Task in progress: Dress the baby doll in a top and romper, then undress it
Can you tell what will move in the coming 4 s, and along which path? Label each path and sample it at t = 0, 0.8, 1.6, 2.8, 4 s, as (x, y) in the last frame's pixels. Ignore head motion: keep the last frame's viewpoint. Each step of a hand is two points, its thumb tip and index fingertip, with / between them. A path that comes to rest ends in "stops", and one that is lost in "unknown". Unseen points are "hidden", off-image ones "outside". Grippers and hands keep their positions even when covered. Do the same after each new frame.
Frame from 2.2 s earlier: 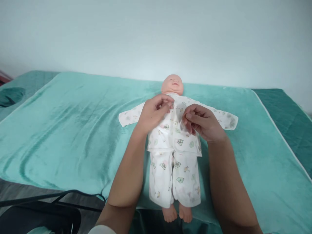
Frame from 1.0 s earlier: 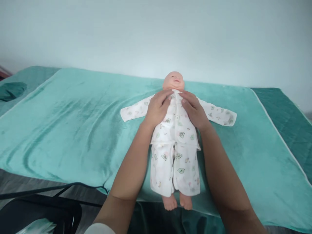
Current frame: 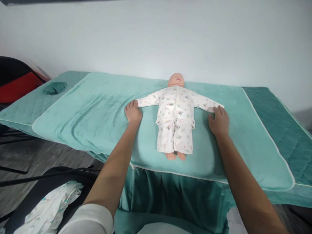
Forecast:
left hand: (136, 109)/(136, 101) (154, 122)/(156, 114) (154, 120)/(157, 116) (153, 120)/(157, 117) (160, 119)/(162, 111)
right hand: (209, 116)/(212, 109) (176, 158)/(171, 153) (174, 158)/(173, 159) (190, 160)/(188, 157) (187, 110)/(186, 110)

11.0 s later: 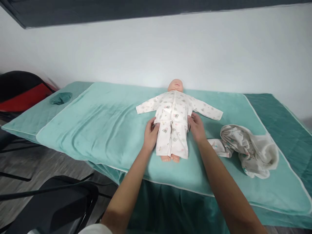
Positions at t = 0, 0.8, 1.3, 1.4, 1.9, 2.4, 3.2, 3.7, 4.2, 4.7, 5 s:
left hand: (159, 124)/(158, 119) (160, 158)/(160, 158) (162, 162)/(164, 155) (168, 162)/(171, 155) (172, 157)/(175, 155) (167, 159)/(169, 157) (171, 89)/(174, 87) (171, 93)/(176, 92) (171, 93)/(177, 92) (171, 94)/(176, 93) (171, 98)/(175, 98)
right hand: (189, 118)/(189, 114) (170, 158)/(168, 158) (186, 163)/(180, 155) (185, 162)/(181, 156) (179, 163)/(182, 163) (188, 162)/(188, 164) (178, 95)/(178, 94) (177, 95)/(175, 94) (177, 96)/(176, 92) (178, 95)/(178, 93) (178, 96)/(177, 95)

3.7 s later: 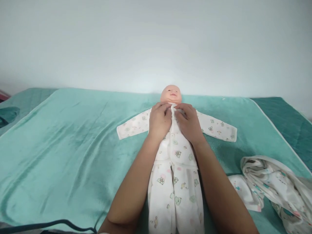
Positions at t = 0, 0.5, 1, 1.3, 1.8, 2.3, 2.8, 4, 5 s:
left hand: (168, 109)/(174, 106) (168, 109)/(177, 106) (169, 110)/(176, 109) (169, 119)/(175, 117) (168, 119)/(175, 116) (171, 119)/(173, 117) (170, 119)/(173, 117) (170, 120)/(171, 129) (173, 136)/(171, 137)
right hand: (178, 112)/(175, 110) (178, 113)/(176, 106) (179, 113)/(178, 109) (180, 115)/(179, 114) (182, 117)/(175, 119) (181, 118)/(174, 119) (182, 117)/(173, 117) (182, 121)/(176, 127) (175, 129)/(174, 133)

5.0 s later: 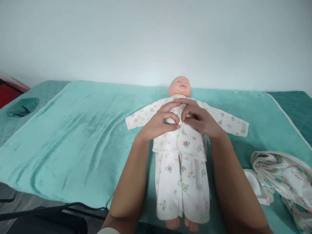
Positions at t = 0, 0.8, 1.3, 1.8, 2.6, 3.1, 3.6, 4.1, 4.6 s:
white printed baby top: (181, 130) (182, 132) (181, 131) (171, 129) (164, 124) (156, 124) (152, 119) (156, 130) (156, 135)
left hand: (182, 126)/(180, 127) (183, 128)/(187, 124) (181, 127)/(178, 126) (170, 108)/(164, 110) (160, 107)/(156, 112) (150, 110)/(143, 113) (143, 112)/(136, 110) (159, 107)/(162, 103) (155, 109)/(161, 103)
right hand: (184, 119)/(183, 123) (182, 128)/(180, 117) (180, 117)/(179, 117) (181, 111)/(189, 114) (195, 109)/(197, 102) (189, 105)/(192, 99) (216, 102)/(217, 95) (199, 106)/(195, 102) (203, 106)/(197, 102)

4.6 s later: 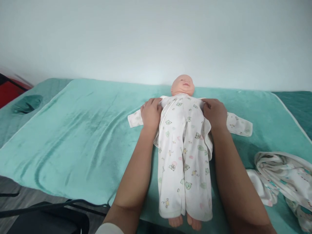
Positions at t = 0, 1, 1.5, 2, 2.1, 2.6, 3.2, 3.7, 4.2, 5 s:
baby doll: (184, 136) (184, 136) (184, 136) (183, 136) (183, 135) (182, 138) (192, 139) (193, 148) (192, 146) (207, 154)
white printed baby top: (158, 133) (156, 134) (156, 135) (155, 133) (155, 132) (156, 132) (162, 127) (163, 130) (163, 129) (214, 130)
white bear-print romper: (184, 156) (184, 156) (184, 156) (184, 156) (183, 156) (182, 158) (190, 168) (191, 175) (191, 170) (211, 179)
left hand: (157, 107)/(164, 101) (159, 110)/(168, 99) (158, 109)/(164, 100) (155, 113)/(159, 101) (155, 112)/(159, 100) (151, 107)/(152, 99) (145, 110)/(147, 102) (146, 115)/(144, 102) (156, 115)/(155, 103) (197, 118)/(203, 114)
right hand: (207, 105)/(200, 101) (198, 112)/(192, 99) (201, 111)/(199, 100) (205, 111)/(199, 97) (203, 108)/(195, 93) (159, 108)/(160, 105) (167, 107)/(167, 102) (165, 110)/(165, 105) (195, 100)/(190, 95) (220, 111)/(218, 106)

